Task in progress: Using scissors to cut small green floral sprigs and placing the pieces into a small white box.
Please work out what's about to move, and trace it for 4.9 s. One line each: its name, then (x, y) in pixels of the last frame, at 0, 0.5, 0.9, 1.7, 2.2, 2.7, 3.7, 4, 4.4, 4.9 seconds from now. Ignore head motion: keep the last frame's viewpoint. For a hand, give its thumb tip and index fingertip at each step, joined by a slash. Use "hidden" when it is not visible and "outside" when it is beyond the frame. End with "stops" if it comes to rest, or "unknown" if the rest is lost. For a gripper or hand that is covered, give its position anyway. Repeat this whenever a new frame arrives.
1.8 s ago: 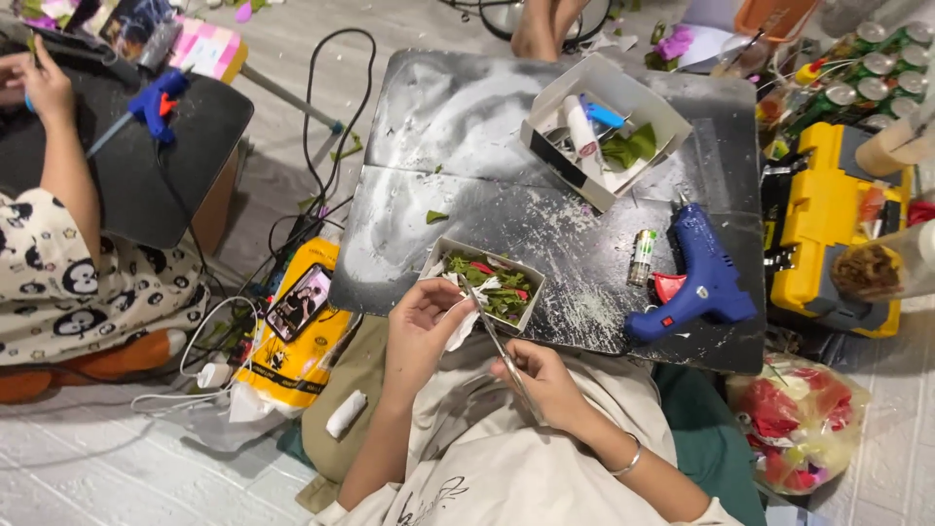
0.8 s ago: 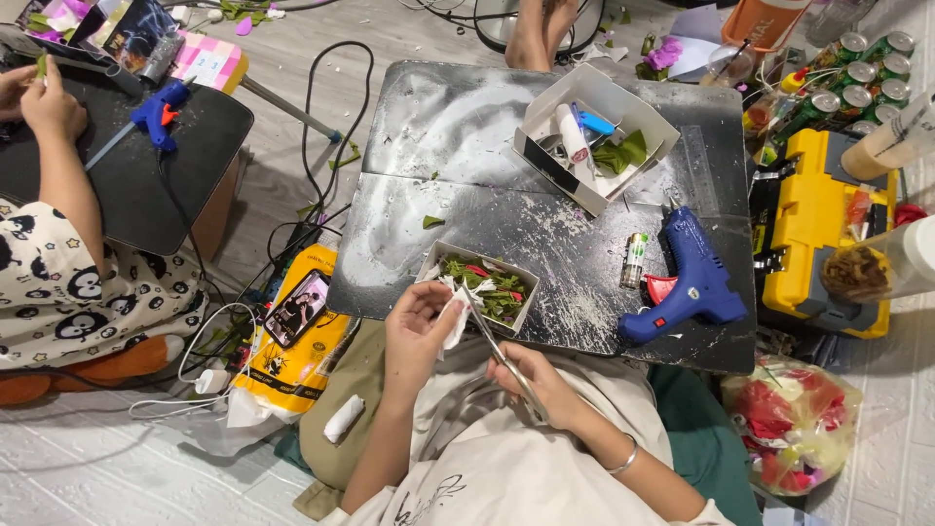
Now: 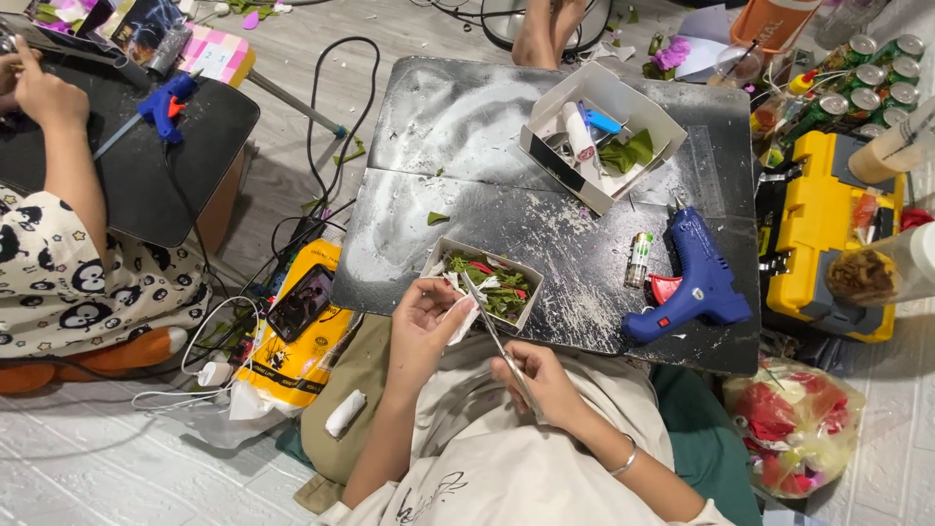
white crepe paper piece: (462, 313) (462, 304) (462, 304) (472, 316) (478, 323) (465, 310) stops
left hand: (469, 303)/(449, 293) (461, 301)/(459, 283) (464, 299)/(445, 280) (480, 311)/(474, 301) (487, 320)/(484, 305) (463, 302)/(463, 292) (468, 313)/(465, 296) (461, 306)/(455, 288) (471, 311)/(461, 289) (472, 302)/(461, 289)
right hand: (492, 361)/(504, 379) (498, 361)/(493, 366) (493, 369)/(488, 360) (495, 359)/(496, 373) (499, 352)/(500, 370) (496, 356)/(491, 363) (496, 367)/(492, 373) stops

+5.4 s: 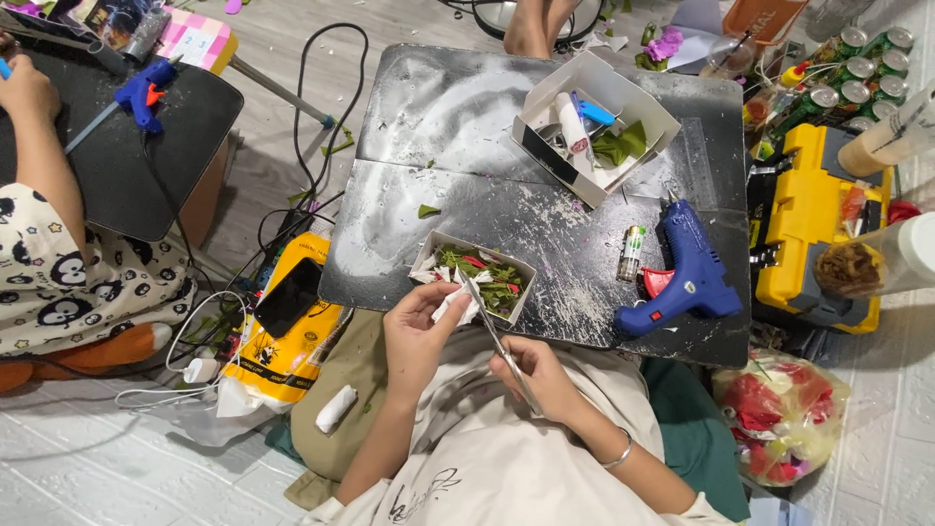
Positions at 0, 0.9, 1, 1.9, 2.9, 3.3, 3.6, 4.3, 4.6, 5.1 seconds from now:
left hand: (471, 300)/(461, 288) (473, 305)/(459, 291) (473, 304)/(460, 292) (462, 309)/(460, 287) (455, 310)/(455, 284) (455, 311)/(456, 285) (461, 310)/(458, 288) (476, 319)/(468, 297) (477, 318)/(467, 296) (468, 311)/(465, 290)
right hand: (487, 359)/(501, 374) (487, 355)/(507, 378) (485, 356)/(504, 380) (499, 362)/(503, 381) (497, 379)/(487, 369) (498, 384)/(489, 358) (498, 395)/(492, 351) (499, 379)/(493, 370) (501, 379)/(492, 370) (501, 372)/(497, 368)

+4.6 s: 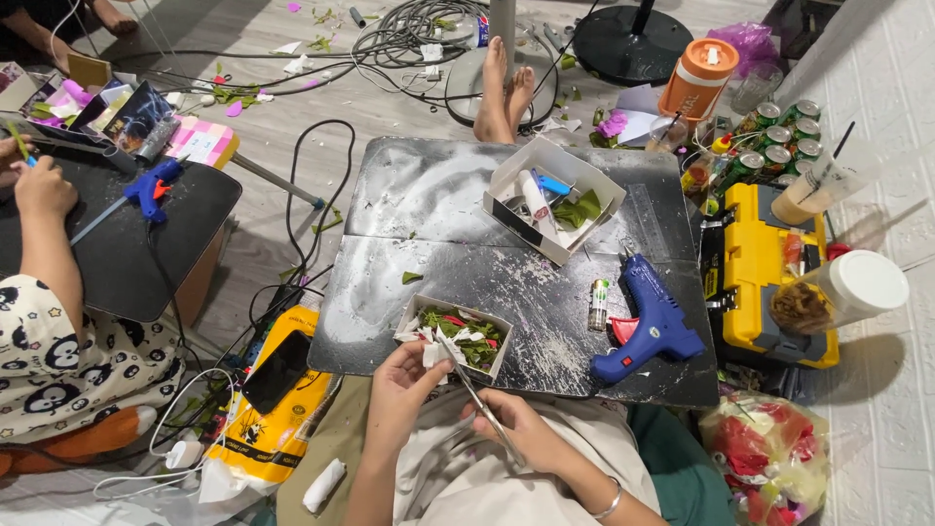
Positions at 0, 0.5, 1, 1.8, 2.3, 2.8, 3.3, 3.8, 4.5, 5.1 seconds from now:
white crepe paper piece: (437, 355) (440, 354) (429, 355) (437, 351) (437, 349) (444, 356) (443, 355) (427, 358) (420, 353) (413, 350)
left hand: (446, 369)/(436, 350) (437, 364)/(434, 345) (428, 356)/(422, 344) (436, 354)/(430, 346) (434, 353)/(428, 343) (445, 361)/(442, 353) (442, 360)/(438, 351) (427, 362)/(417, 341) (420, 366)/(420, 335) (410, 357)/(405, 330)
right hand: (470, 426)/(464, 420) (471, 420)/(469, 418) (471, 425)/(469, 424) (473, 409)/(470, 427) (470, 408)/(473, 426) (472, 403)/(468, 422) (469, 404)/(473, 425) (478, 399)/(476, 419) (478, 402)/(475, 424) (478, 407)/(466, 416)

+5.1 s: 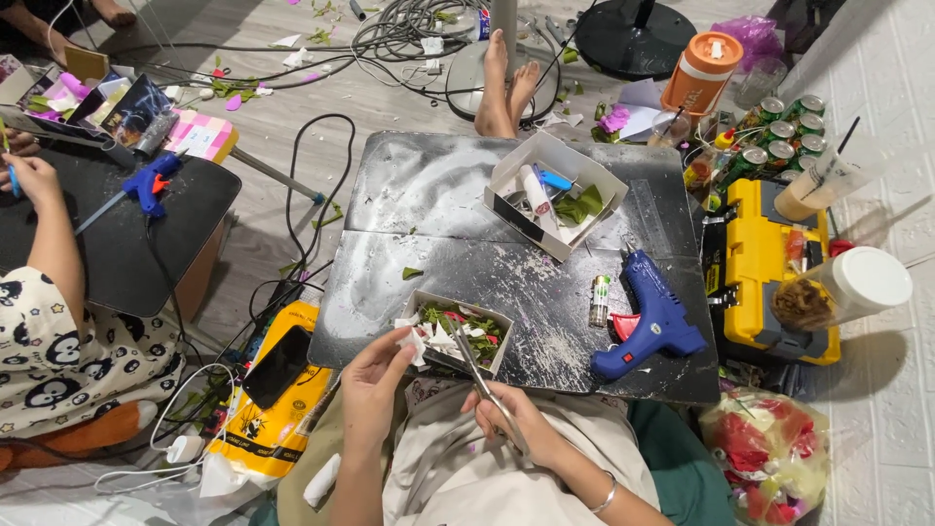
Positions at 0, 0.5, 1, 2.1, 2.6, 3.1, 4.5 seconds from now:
metal scissors: (485, 389) (468, 396) (466, 393) (468, 397) stops
white crepe paper piece: (413, 346) (416, 347) (424, 346) (427, 346) (434, 347) (433, 346) (442, 359)
left hand: (410, 354)/(405, 327) (420, 357)/(404, 324) (429, 360)/(409, 326) (431, 353)/(411, 334) (439, 353)/(421, 337) (438, 351)/(419, 337) (440, 353)/(423, 350)
right hand: (479, 404)/(466, 413) (462, 433)/(460, 408) (461, 425)/(464, 418) (460, 412)/(456, 417) stops

